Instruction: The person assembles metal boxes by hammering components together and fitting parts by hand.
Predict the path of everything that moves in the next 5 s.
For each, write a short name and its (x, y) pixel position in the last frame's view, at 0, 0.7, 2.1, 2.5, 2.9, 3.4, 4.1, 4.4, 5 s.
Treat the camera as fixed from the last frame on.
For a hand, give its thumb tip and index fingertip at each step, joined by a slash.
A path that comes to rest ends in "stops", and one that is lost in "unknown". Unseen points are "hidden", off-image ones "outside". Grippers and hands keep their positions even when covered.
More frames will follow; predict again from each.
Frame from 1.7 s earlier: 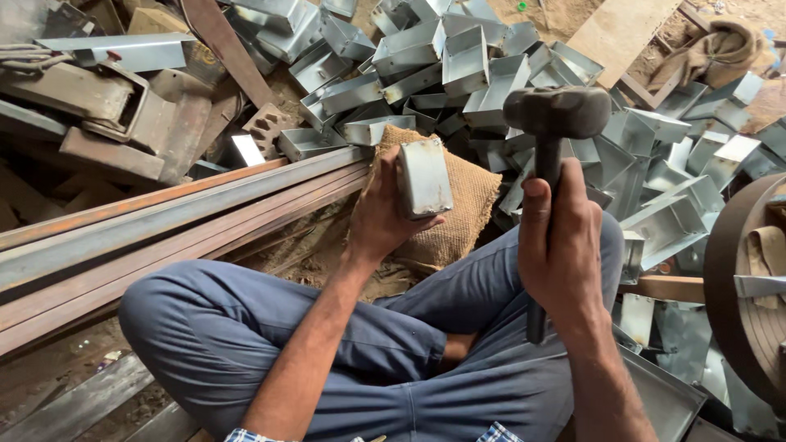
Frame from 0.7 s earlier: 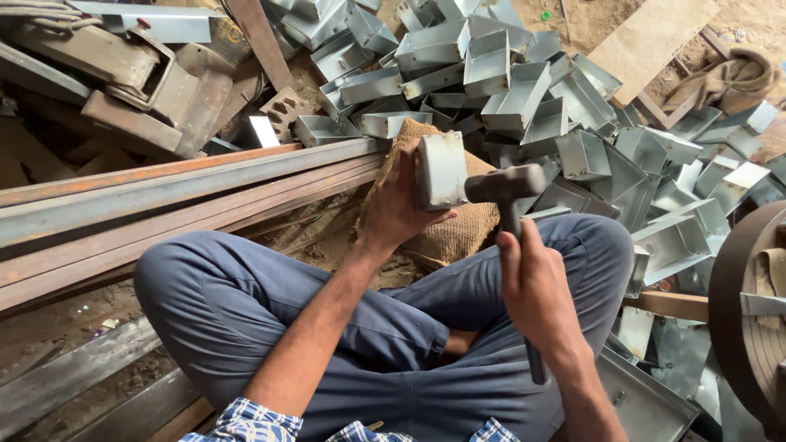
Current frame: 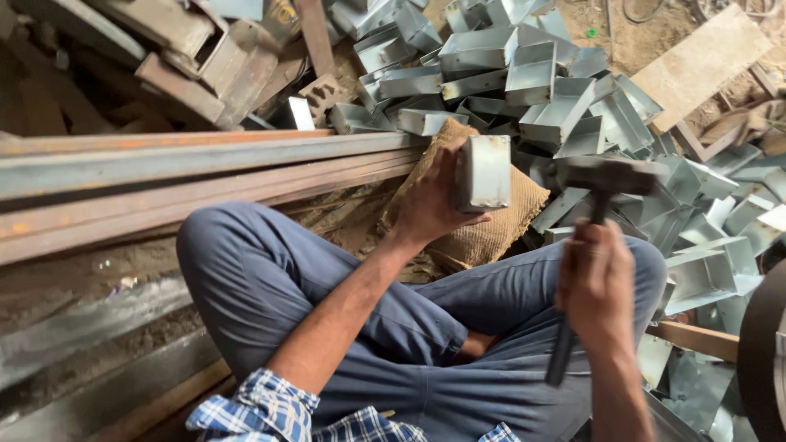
steel hammer with dark handle: (596, 223) (558, 238) (515, 186) (509, 188) (537, 164) (496, 171) (535, 215) (537, 231) (515, 225)
galvanized metal box: (484, 173) (455, 174) (444, 202) (445, 202) (449, 203) (446, 206) (448, 201) (469, 160) (465, 165)
left hand: (496, 220)/(464, 140) (460, 173)/(440, 122) (456, 184)/(441, 172) (456, 184)/(440, 174) (456, 186)/(444, 175) (452, 186)/(440, 175) (452, 186)/(445, 176) (475, 212)/(434, 130) (484, 213)/(441, 130)
right hand: (586, 225)/(571, 240) (561, 236)/(538, 248) (510, 185)/(513, 196) (506, 188)/(514, 197) (519, 176)/(524, 187) (487, 169)/(495, 183) (532, 210)/(517, 227) (544, 228)/(523, 238) (514, 226)/(502, 239)

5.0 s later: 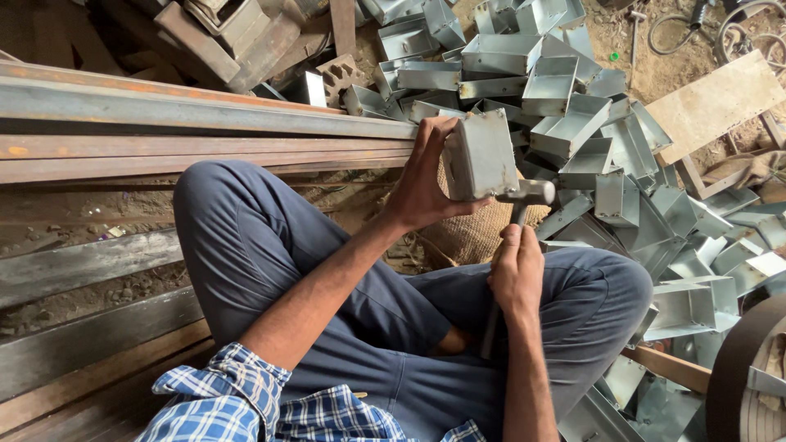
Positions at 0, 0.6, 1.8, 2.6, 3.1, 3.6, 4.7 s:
steel hammer with dark handle: (516, 226) (496, 223) (498, 222) (497, 220) (510, 224) (562, 236) (490, 205)
galvanized metal box: (479, 156) (460, 173) (453, 166) (455, 155) (479, 159) (483, 190) (469, 187)
left hand: (490, 207)/(462, 117) (410, 144)/(459, 158) (410, 136)/(476, 152) (414, 118)/(496, 131) (455, 149)/(474, 135) (500, 222)/(486, 165) (458, 224)/(449, 160)
right hand: (515, 226)/(500, 238) (485, 231)/(501, 239) (486, 228)/(502, 240) (487, 228)/(503, 240) (501, 229)/(508, 236) (562, 230)/(543, 235) (486, 209)/(502, 213)

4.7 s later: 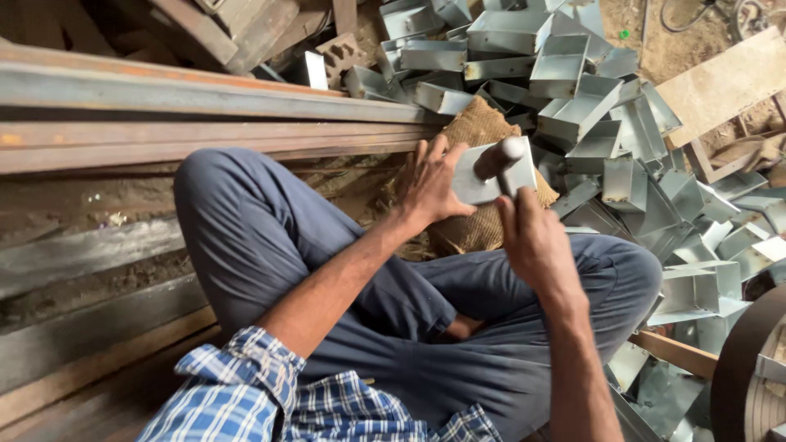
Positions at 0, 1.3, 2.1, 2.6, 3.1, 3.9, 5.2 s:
steel hammer with dark handle: (508, 193) (587, 228) (560, 219) (557, 217) (521, 211) (508, 218) (495, 218)
galvanized metal box: (484, 173) (509, 177) (500, 167) (483, 130) (499, 137) (492, 138) (573, 236)
left hand: (472, 212)/(464, 146) (503, 212)/(499, 172) (484, 214)/(484, 130) (487, 155)/(448, 133) (500, 170)/(479, 133) (498, 166)/(478, 139) (545, 222)/(561, 205)
right hand: (504, 196)/(520, 200) (591, 220)/(569, 227) (558, 215)/(541, 227) (552, 212)/(539, 225) (506, 217)/(525, 229) (491, 220)/(514, 229) (591, 265)/(619, 217)

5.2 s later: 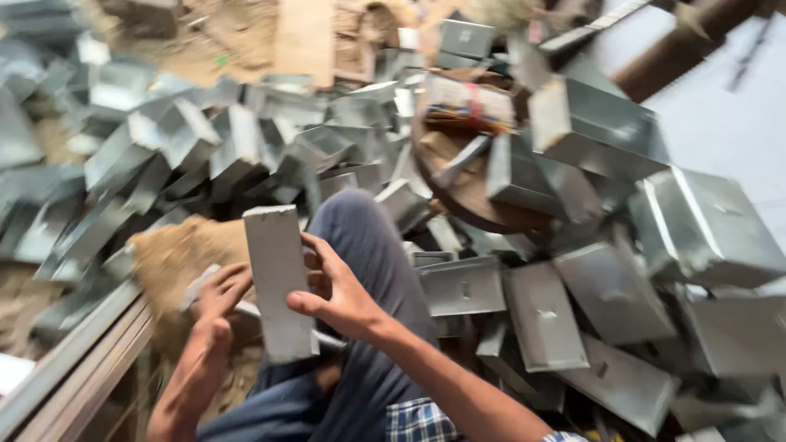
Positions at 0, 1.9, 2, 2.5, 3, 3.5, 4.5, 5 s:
steel hammer with dark handle: (252, 313) hidden (269, 260) (364, 244) (305, 277) stops
galvanized metal box: (280, 284) outside outside hidden hidden hidden hidden hidden
right hand: (295, 301)/(297, 231) outside outside (493, 294)/(502, 252) (260, 316)/(248, 250) (287, 297)/(275, 238) (330, 275)/(314, 226) (325, 273)/(309, 227)

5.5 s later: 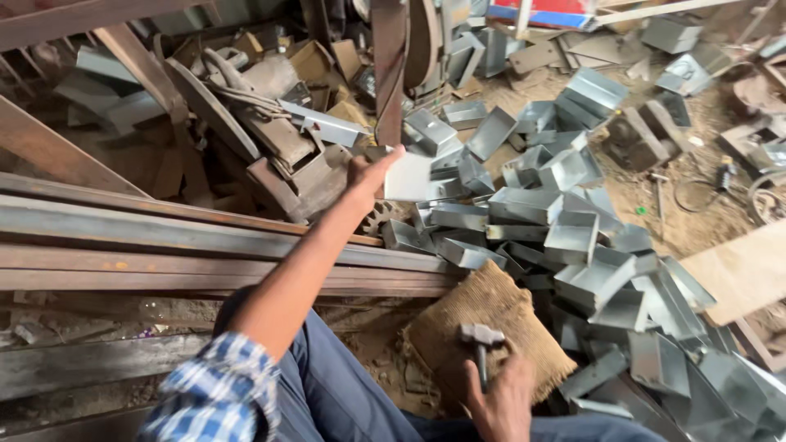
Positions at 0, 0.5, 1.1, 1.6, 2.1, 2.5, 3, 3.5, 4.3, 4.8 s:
steel hammer with dark handle: (481, 366) (479, 357) (478, 358) (483, 361) (485, 357) (482, 365) (470, 382) (470, 372) (472, 373) (474, 365)
galvanized metal box: (399, 174) (480, 234) (505, 210) (450, 171) (355, 125) (360, 103) (362, 129) (369, 144) stops
galvanized metal box with small handle: (407, 238) (407, 238) (407, 238) (407, 238) (407, 238) (407, 238) (407, 238) (407, 238) (416, 220) (427, 216)
left hand: (400, 154)/(387, 161) (462, 227)/(458, 205) (455, 258)/(458, 259) (438, 205)/(426, 190) (365, 131)/(345, 106) (364, 110)/(339, 94) (366, 143)/(342, 127) (357, 176)/(335, 170) (394, 222)/(393, 207) (411, 214)/(408, 209)
right hand: (468, 364)/(513, 340) (475, 342)/(486, 336) (471, 348)/(492, 339) (473, 351)/(495, 339) (477, 351)/(499, 337) (474, 369)/(496, 355) (459, 375)/(487, 375) (465, 365)/(486, 365) (466, 369)/(487, 363) (467, 364)/(489, 351)

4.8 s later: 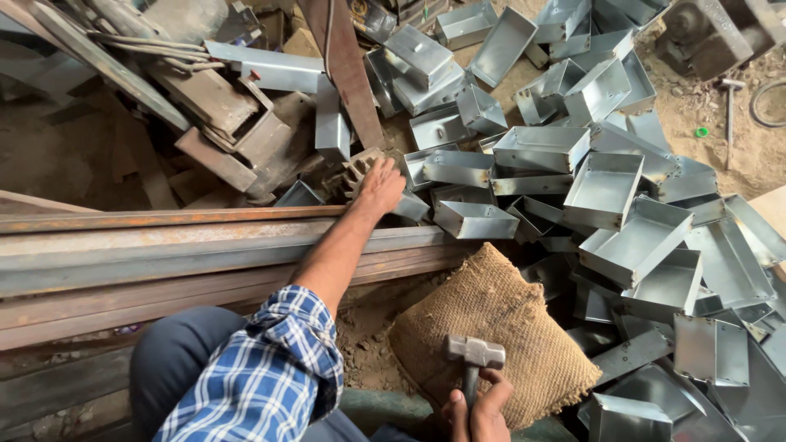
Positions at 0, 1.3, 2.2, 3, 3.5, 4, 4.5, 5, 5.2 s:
steel hammer with dark handle: (470, 388) outside outside outside outside outside outside outside outside
galvanized metal box with small handle: (407, 204) (495, 331) (481, 334) (501, 331) (503, 324) stops
left hand: (393, 197)/(390, 190) (431, 297)/(465, 308) (473, 390)/(432, 305) (494, 391)/(456, 303) (498, 385)/(461, 296) stops
right hand: (461, 391)/(488, 371) outside outside outside/(531, 438) outside/(532, 433) outside/(532, 433) outside/(532, 432) stops

